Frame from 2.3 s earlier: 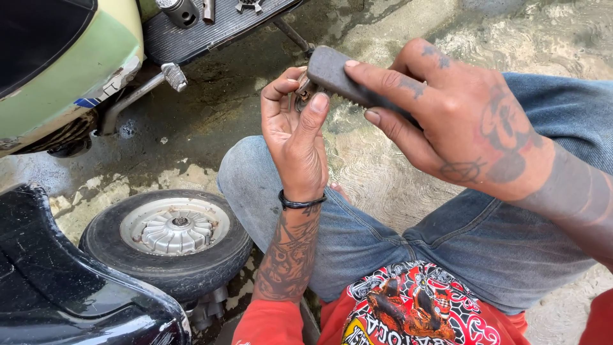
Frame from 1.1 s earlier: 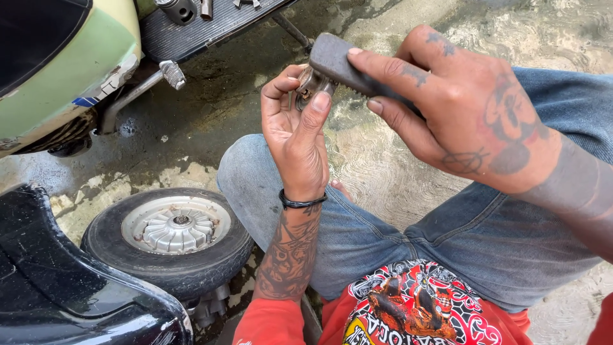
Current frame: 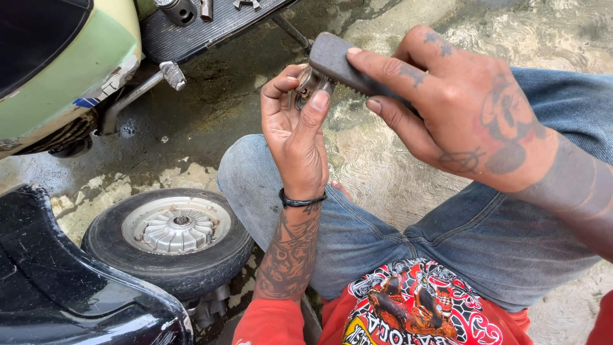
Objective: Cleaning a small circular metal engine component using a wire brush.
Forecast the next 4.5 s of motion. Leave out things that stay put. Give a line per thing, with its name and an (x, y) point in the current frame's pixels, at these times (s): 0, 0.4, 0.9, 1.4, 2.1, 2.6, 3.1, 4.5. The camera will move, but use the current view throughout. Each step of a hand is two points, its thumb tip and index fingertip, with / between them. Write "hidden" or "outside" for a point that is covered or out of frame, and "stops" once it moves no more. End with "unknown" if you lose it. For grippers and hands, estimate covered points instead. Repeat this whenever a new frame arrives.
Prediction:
dark gray wire brush: (369, 76) (367, 83) (367, 82) (365, 87) (370, 76) (371, 72) (367, 79) outside
round metal engine part: (311, 85) (309, 84) (312, 87) (311, 89) (312, 86) (313, 84) (310, 86) (353, 107)
left hand: (320, 101)/(294, 83) (321, 102)/(294, 83) (323, 105)/(294, 84) (325, 105)/(296, 84) (320, 103)/(292, 84) (321, 103)/(292, 84) (322, 103)/(292, 85) (354, 137)/(325, 86)
right hand: (380, 102)/(355, 53) (380, 104)/(356, 57) (381, 102)/(357, 54) (381, 106)/(355, 56) (381, 101)/(356, 54) (382, 98)/(360, 49) (382, 102)/(356, 54) outside

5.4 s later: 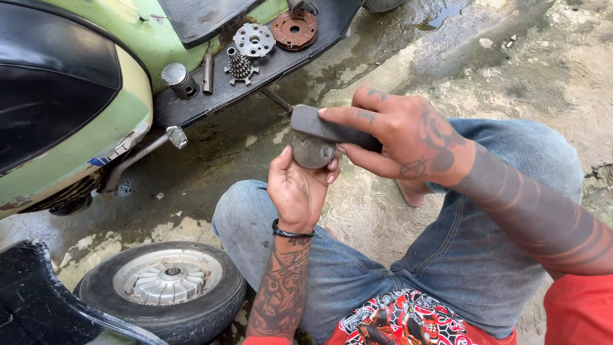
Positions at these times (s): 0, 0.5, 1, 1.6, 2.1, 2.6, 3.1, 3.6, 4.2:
dark gray wire brush: (345, 129) (359, 124) (353, 131) (352, 128) (350, 127) (352, 130) stops
round metal engine part: (313, 149) (316, 143) (320, 143) stops
left hand: (286, 147)/(318, 133) (305, 168)/(300, 127) (314, 166)/(302, 129) (318, 162)/(305, 129) (315, 158)/(305, 127) stops
right hand: (351, 144)/(328, 106) (371, 147)/(345, 108) (363, 150)/(339, 113) (362, 149)/(337, 112) (361, 149)/(337, 111) (363, 150)/(337, 113) (367, 152)/(342, 114) stops

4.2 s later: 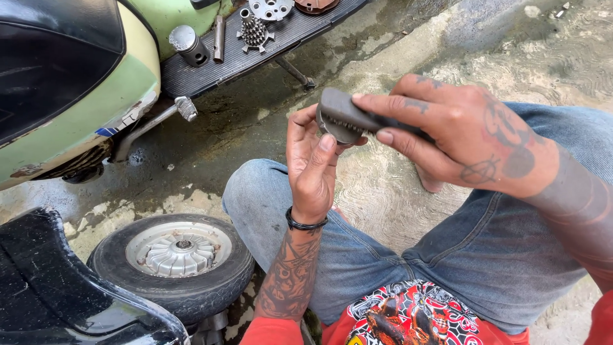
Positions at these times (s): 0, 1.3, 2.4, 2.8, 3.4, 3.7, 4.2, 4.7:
dark gray wire brush: (377, 118) (382, 110) (373, 108) (385, 112) (427, 146) (424, 148) (394, 120) (368, 115)
round metal engine part: (339, 123) (339, 118) (338, 132) (333, 134) (329, 135) (321, 138) (325, 138) (316, 129)
left hand: (328, 139)/(323, 107) (338, 139)/(324, 104) (298, 124)/(334, 117) (298, 112)/(343, 122) (298, 111)/(337, 117) (285, 115)/(327, 117) (296, 131)/(331, 113) (277, 116)/(331, 115)
right hand: (392, 138)/(362, 100) (402, 120)/(364, 93) (403, 119)/(360, 91) (409, 117)/(368, 98) (422, 123)/(378, 130) (417, 126)/(373, 131) (402, 113)/(367, 104) (380, 130)/(349, 96)

